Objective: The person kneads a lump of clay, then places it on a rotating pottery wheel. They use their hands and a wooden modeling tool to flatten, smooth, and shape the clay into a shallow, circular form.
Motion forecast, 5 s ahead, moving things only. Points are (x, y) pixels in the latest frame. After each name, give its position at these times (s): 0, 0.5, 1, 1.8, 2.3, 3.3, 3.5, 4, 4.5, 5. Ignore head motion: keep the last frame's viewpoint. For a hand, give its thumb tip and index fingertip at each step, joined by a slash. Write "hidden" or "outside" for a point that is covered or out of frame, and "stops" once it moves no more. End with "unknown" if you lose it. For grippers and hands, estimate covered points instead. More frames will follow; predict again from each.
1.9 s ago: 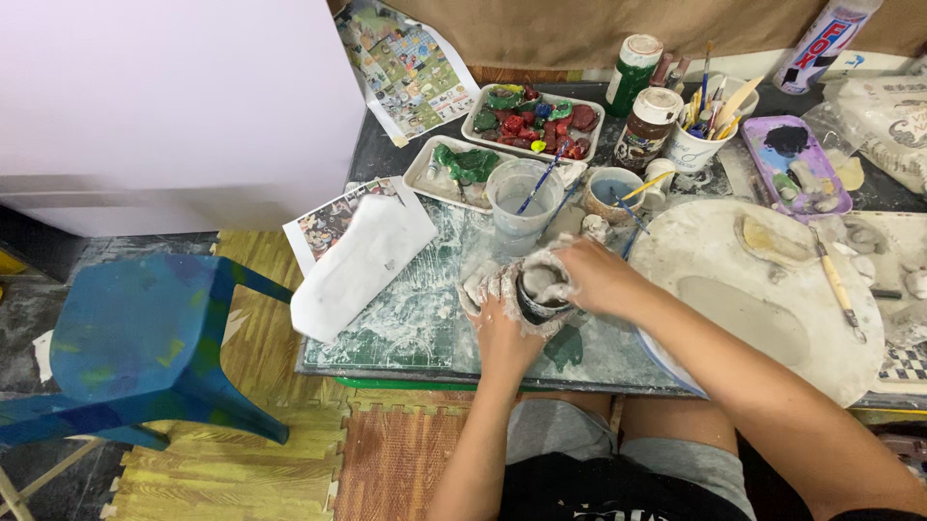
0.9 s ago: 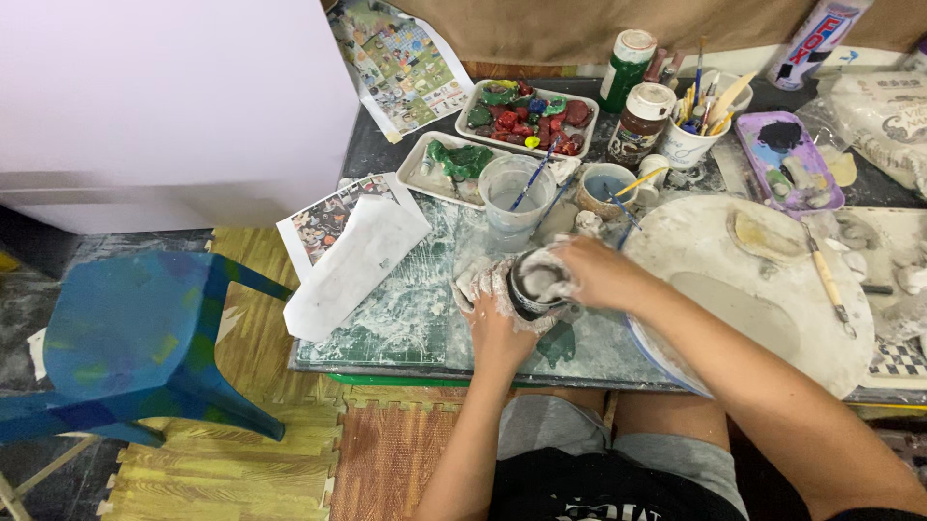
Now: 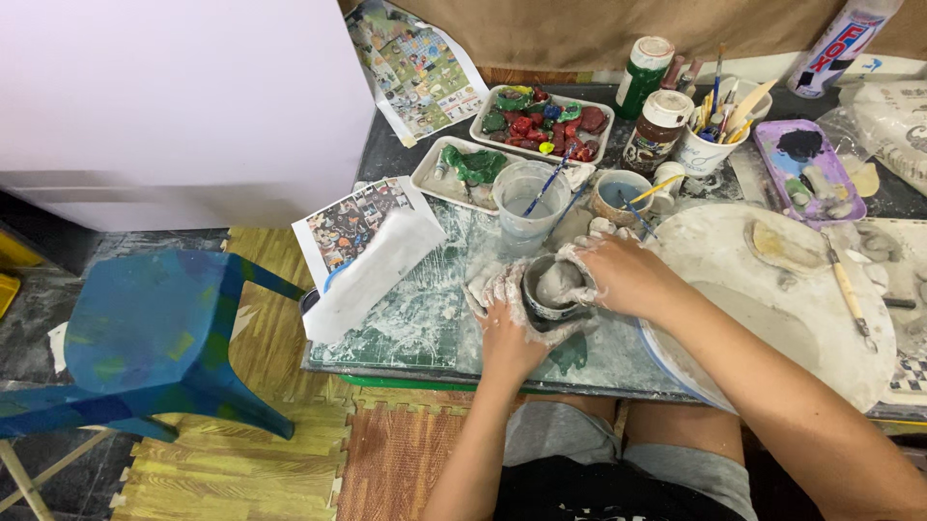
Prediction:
oblong gray clay lump: hidden (494, 276) (527, 284) (616, 266) (596, 279) (495, 314) stops
left hand: (582, 321)/(530, 262) (493, 299)/(481, 271) (510, 289)/(504, 255) (619, 269)/(622, 243) (610, 266)/(597, 253) (720, 340)/(690, 288) (788, 352)/(766, 292) (859, 347)/(849, 305) (831, 331)/(830, 287) (821, 371)/(840, 317)
right hand: (582, 293)/(571, 259) (583, 293)/(573, 255) (547, 277)/(534, 250) (663, 277)/(672, 247) (668, 261)/(645, 244) (910, 305)/(812, 223) outside/(891, 233) outside outside outside

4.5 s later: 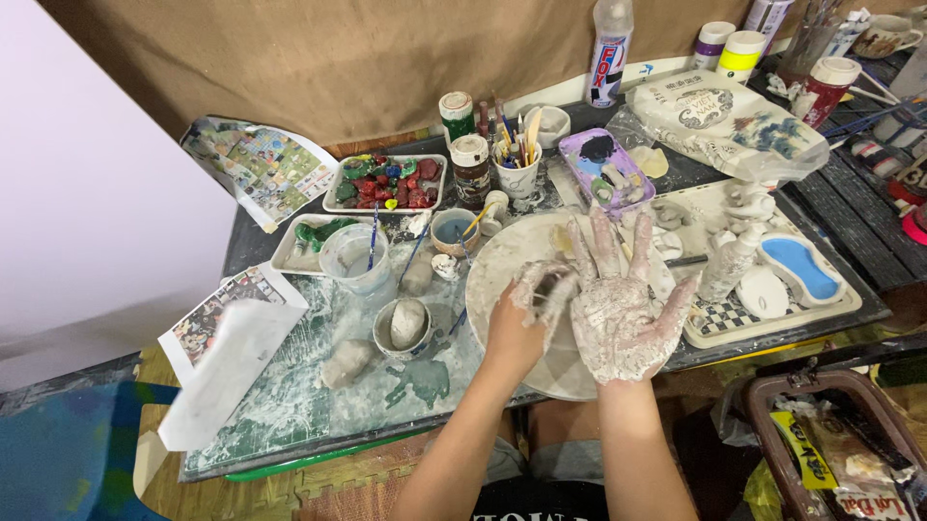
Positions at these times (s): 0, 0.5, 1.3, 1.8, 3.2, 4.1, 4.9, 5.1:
left hand: (562, 304)/(556, 268) (569, 338)/(564, 290) (483, 288)/(540, 257) (473, 261)/(543, 234) (490, 229)/(544, 216) (498, 230)/(560, 212) (487, 226)/(541, 211) (482, 224)/(539, 207)
right hand: (699, 278)/(642, 210) (715, 278)/(658, 206) (724, 266)/(686, 193) (541, 314)/(540, 257) (518, 293)/(545, 229) (522, 292)/(537, 237) (522, 281)/(538, 204) (518, 289)/(543, 213)

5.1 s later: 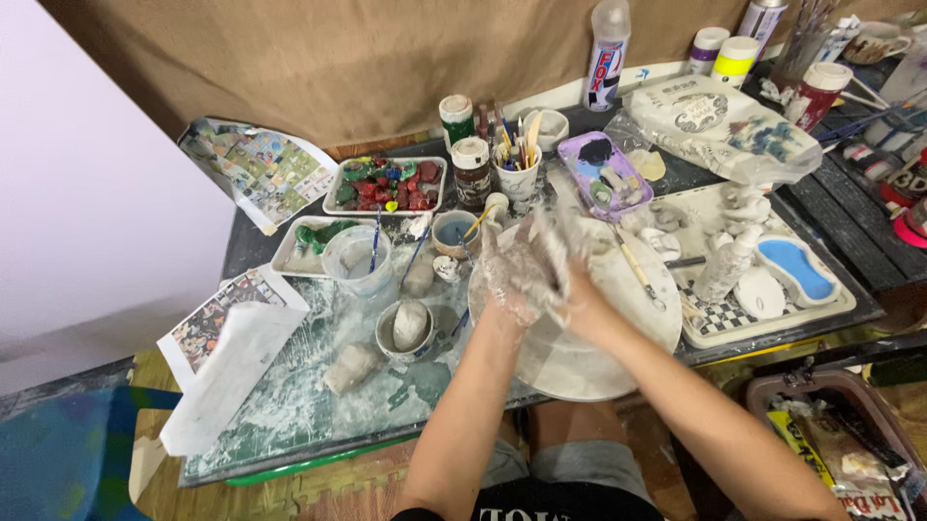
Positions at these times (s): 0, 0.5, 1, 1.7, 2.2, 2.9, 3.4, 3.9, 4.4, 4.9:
clay-stained yellow sponge: (577, 244) (577, 244) (577, 244) (577, 244) (577, 244) (577, 244) (577, 244) (575, 241) (652, 273) (614, 298)
round pottery wheel: (575, 307) (575, 307) (575, 307) (575, 307) (575, 307) (575, 307) (573, 309) (561, 308) stops
left hand: (483, 224)/(538, 208) (484, 228)/(534, 214) (470, 222)/(517, 206) (583, 282)/(574, 244) (517, 221)/(542, 201) (519, 338)/(518, 299) (514, 362)/(506, 326) (503, 340)/(485, 296) (522, 337)/(512, 300) (513, 334)/(501, 304)
right hand: (519, 289)/(544, 213) (520, 265)/(523, 235) (544, 246)/(561, 195) (636, 182)/(574, 204) (613, 209)/(619, 168) (614, 373)/(617, 305) (654, 312)/(644, 265) (584, 253)/(580, 233) (673, 265)/(679, 243) (649, 328)/(648, 305)

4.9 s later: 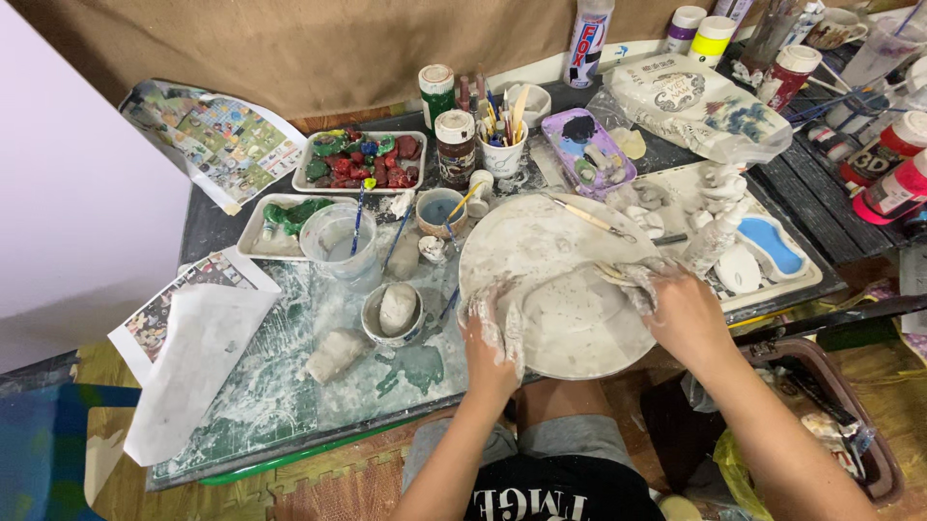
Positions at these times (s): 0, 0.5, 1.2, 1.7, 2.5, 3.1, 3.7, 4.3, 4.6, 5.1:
clay-stained yellow sponge: (617, 274) (565, 303) (614, 267) (562, 312) (609, 312) (588, 298) (573, 323) (592, 302) (596, 267) (613, 309)
left hand: (513, 314)/(499, 283) (511, 325)/(500, 292) (516, 322)/(498, 291) (515, 325)/(499, 295) (521, 333)/(507, 299) (529, 339)/(509, 306) (515, 310)/(504, 280) (524, 320)/(507, 289) (526, 320)/(511, 289) (510, 306)/(499, 278)
right hand: (644, 303)/(644, 281) (622, 325)/(602, 318) (647, 299)/(637, 290) (612, 339)/(593, 321) (674, 336)/(648, 320) (622, 331)/(610, 320) (615, 361)/(576, 329) (619, 337)/(599, 318) (619, 301)/(610, 292) (663, 346)/(618, 309)

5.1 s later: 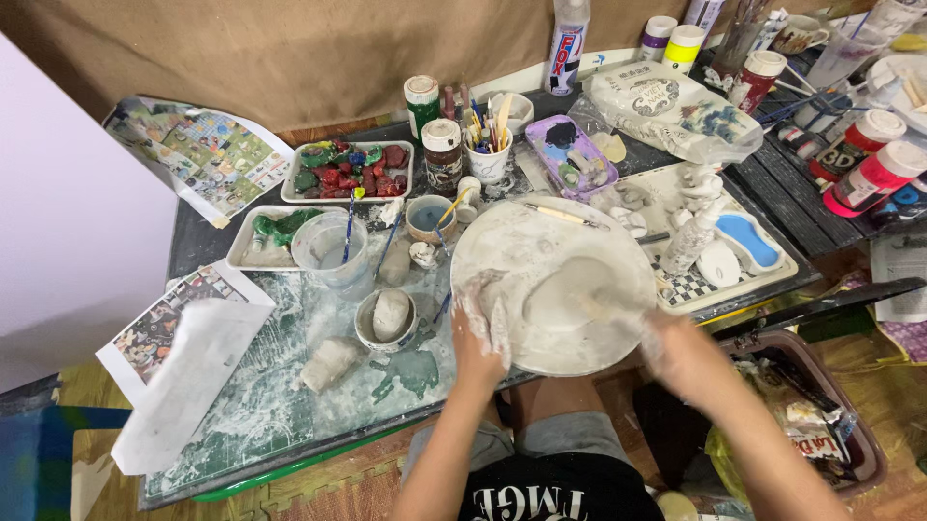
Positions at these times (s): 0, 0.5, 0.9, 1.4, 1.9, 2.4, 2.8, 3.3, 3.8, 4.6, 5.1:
clay-stained yellow sponge: (600, 302) (557, 285) (619, 269) (592, 314) (533, 341) (567, 259) (505, 293) (587, 255) (507, 297) (593, 256) (589, 275)
left hand: (500, 303)/(488, 276) (500, 299)/(488, 274) (500, 302)/(482, 274) (499, 307)/(487, 283) (491, 312)/(479, 290) (475, 282)/(465, 260) (467, 284)/(454, 263) (470, 285)/(461, 260) (489, 285)/(473, 253) (490, 280)/(472, 241) (497, 295)/(484, 260)
right hand: (649, 337)/(604, 303) (593, 326)/(576, 304) (649, 303)/(641, 290) (610, 344)/(602, 328) (556, 389)/(542, 361) (592, 282)/(588, 277) (537, 315)/(513, 288) (602, 269)/(590, 266) (538, 322)/(519, 305) (619, 280)/(600, 265) (628, 306)/(615, 292)

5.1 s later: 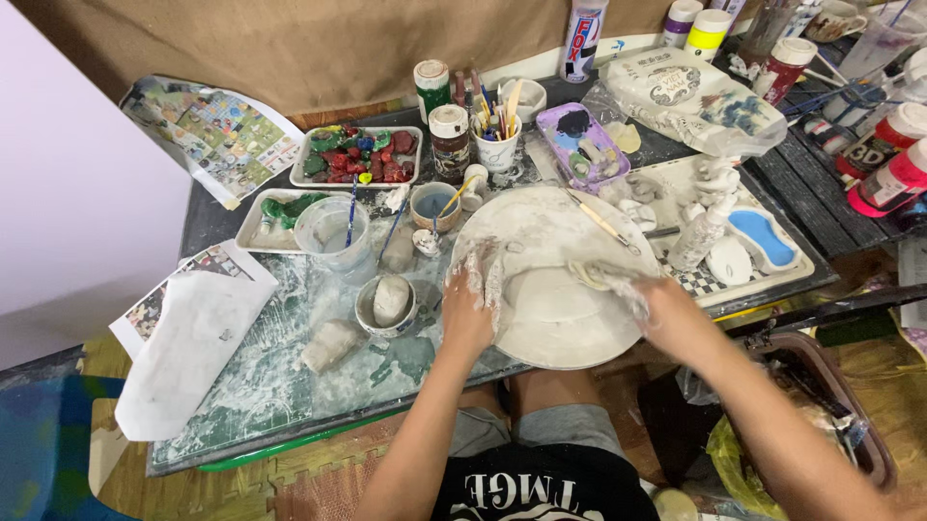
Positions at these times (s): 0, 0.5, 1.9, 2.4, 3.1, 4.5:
clay-stained yellow sponge: (588, 275) (524, 334) (632, 281) (584, 321) (575, 286) (579, 264)
left hand: (494, 290)/(483, 255) (487, 286)/(473, 253) (510, 318)/(489, 283) (503, 316)/(487, 283) (519, 317)/(493, 285) (478, 287)/(473, 253)
right hand: (626, 307)/(613, 293) (540, 384)/(533, 380) (663, 321)/(654, 301) (595, 381)/(593, 368) (602, 328)/(591, 319) (613, 294)/(600, 265)

